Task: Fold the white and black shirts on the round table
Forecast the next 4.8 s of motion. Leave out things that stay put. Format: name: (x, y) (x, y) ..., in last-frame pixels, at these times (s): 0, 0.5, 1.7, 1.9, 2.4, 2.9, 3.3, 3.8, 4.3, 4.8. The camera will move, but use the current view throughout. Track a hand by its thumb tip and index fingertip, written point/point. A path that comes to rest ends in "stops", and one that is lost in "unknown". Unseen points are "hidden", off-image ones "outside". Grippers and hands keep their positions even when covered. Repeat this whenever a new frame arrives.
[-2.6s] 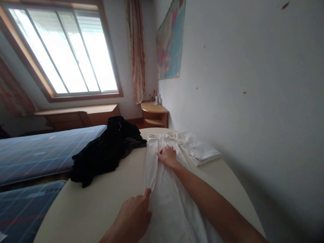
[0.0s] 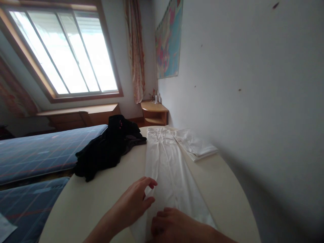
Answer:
left hand: (150, 199)/(156, 187) (163, 212)/(169, 200) outside (170, 239)/(180, 242) (165, 227)/(171, 228) (168, 225)/(170, 227) (171, 226)/(176, 226) (179, 239)/(181, 236) outside (183, 239)/(188, 205)
right hand: outside (174, 185)/(173, 191) (176, 199)/(177, 203) (172, 187)/(174, 192) (158, 154)/(160, 156) (159, 154)/(160, 150) (161, 154)/(161, 149) (161, 156)/(161, 150) (162, 156)/(161, 150) (161, 157)/(161, 147)

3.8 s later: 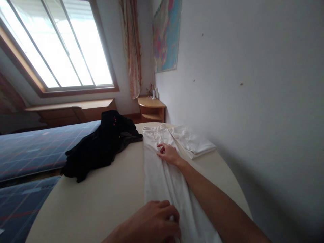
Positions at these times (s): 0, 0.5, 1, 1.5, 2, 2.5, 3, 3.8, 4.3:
white shirt: (167, 177) (167, 176) (167, 176) (170, 182) (170, 182) (168, 178) stops
left hand: (175, 242)/(178, 239) outside (179, 242)/(185, 205) (181, 240)/(191, 213) (178, 238)/(183, 200) (169, 209)/(173, 183) (168, 212)/(173, 183) (164, 210)/(172, 184) (157, 200)/(167, 180)
right hand: (158, 154)/(158, 148) (158, 154)/(158, 148) (158, 154)/(158, 144) (158, 152)/(161, 152) (160, 147)/(162, 148) (154, 139)/(157, 142) (154, 134)/(154, 134) (142, 139)/(145, 136) (146, 150)/(152, 142)

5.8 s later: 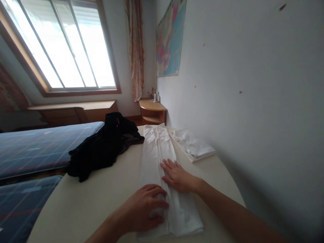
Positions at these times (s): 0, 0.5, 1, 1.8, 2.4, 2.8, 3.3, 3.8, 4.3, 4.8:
white shirt: (163, 175) (165, 177) (164, 177) (164, 177) (164, 179) (164, 179) (164, 179) (168, 195) (166, 172) (165, 169)
left hand: (161, 221)/(171, 210) (172, 224)/(173, 227) (165, 221)/(175, 217) (164, 229)/(177, 200) outside/(158, 237) (144, 222)/(151, 226) (137, 226)/(155, 221) unknown
right hand: (162, 177)/(160, 163) (175, 173)/(169, 165) (182, 170)/(182, 170) (174, 185)/(171, 167) outside/(174, 225) (169, 240)/(167, 220) (182, 220)/(173, 215) outside (175, 154)/(165, 151) (176, 183)/(173, 175)

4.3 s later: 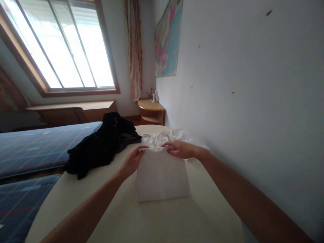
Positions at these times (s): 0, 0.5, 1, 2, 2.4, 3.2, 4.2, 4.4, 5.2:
white shirt: (161, 169) (160, 166) (159, 178) (159, 199) (158, 196) (158, 183) (158, 184) (158, 181) (158, 181)
left hand: (147, 151)/(149, 149) (148, 187)/(152, 178) (137, 214)/(143, 216) (144, 196)/(152, 191) (148, 184)/(153, 181) (148, 148)/(150, 146) (142, 150)/(142, 146) (141, 144)/(140, 140) (152, 157)/(153, 150)
right hand: (169, 152)/(160, 148) (170, 178)/(168, 171) (179, 213)/(177, 213) (169, 196)/(167, 192) (163, 185)/(161, 181) (160, 146)/(159, 144) (163, 149)/(163, 149) (162, 143)/(162, 142) (155, 154)/(155, 148)

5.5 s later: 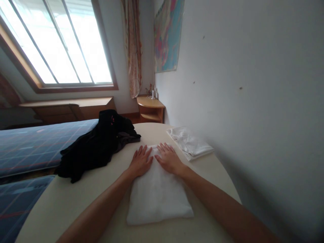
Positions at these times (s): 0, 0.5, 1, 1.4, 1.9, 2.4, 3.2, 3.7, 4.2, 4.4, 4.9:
white shirt: (158, 182) (156, 173) (157, 174) (157, 195) (159, 202) (159, 202) (157, 186) (158, 195) (157, 200) stops
left hand: (151, 157)/(151, 149) (150, 152)/(151, 144) (148, 217)/(156, 187) (154, 228)/(157, 224) (142, 166)/(141, 157) (138, 169)/(136, 165) (137, 161)/(135, 159) (129, 213)/(137, 212) (127, 226)/(140, 231) (136, 234)/(144, 236) (144, 192)/(146, 173)
right hand: (155, 156)/(157, 147) (147, 188)/(148, 165) (160, 223)/(153, 183) outside/(154, 233) (172, 165)/(172, 160) (169, 165)/(169, 161) (175, 156)/(173, 154) (189, 199)/(183, 197) (192, 215)/(181, 216) (190, 219)/(180, 213) (163, 182)/(159, 168)

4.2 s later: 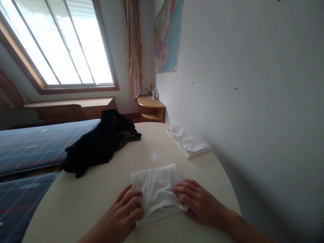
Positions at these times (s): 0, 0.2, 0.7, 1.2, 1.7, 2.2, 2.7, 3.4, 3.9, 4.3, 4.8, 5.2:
white shirt: (157, 192) (157, 191) (158, 193) (157, 192) (161, 183) (168, 179) (172, 178) (173, 164) (179, 134) (187, 134) (191, 138) (188, 138)
left hand: (130, 214)/(142, 218) (138, 220)/(145, 222) (145, 186)/(147, 168) (155, 198)/(157, 174) (157, 186)/(162, 165) (155, 180)/(161, 165) (154, 172)/(155, 158) (147, 163)/(145, 156) stops
right hand: (189, 206)/(179, 206) (187, 209)/(178, 203) (163, 176)/(159, 164) (153, 196)/(151, 171) (159, 184)/(161, 164) (163, 170)/(169, 158) (168, 162)/(172, 158) (174, 150)/(170, 143) (177, 123)/(175, 118) (188, 125)/(188, 121) (190, 131)/(191, 126) (179, 131)/(181, 127)

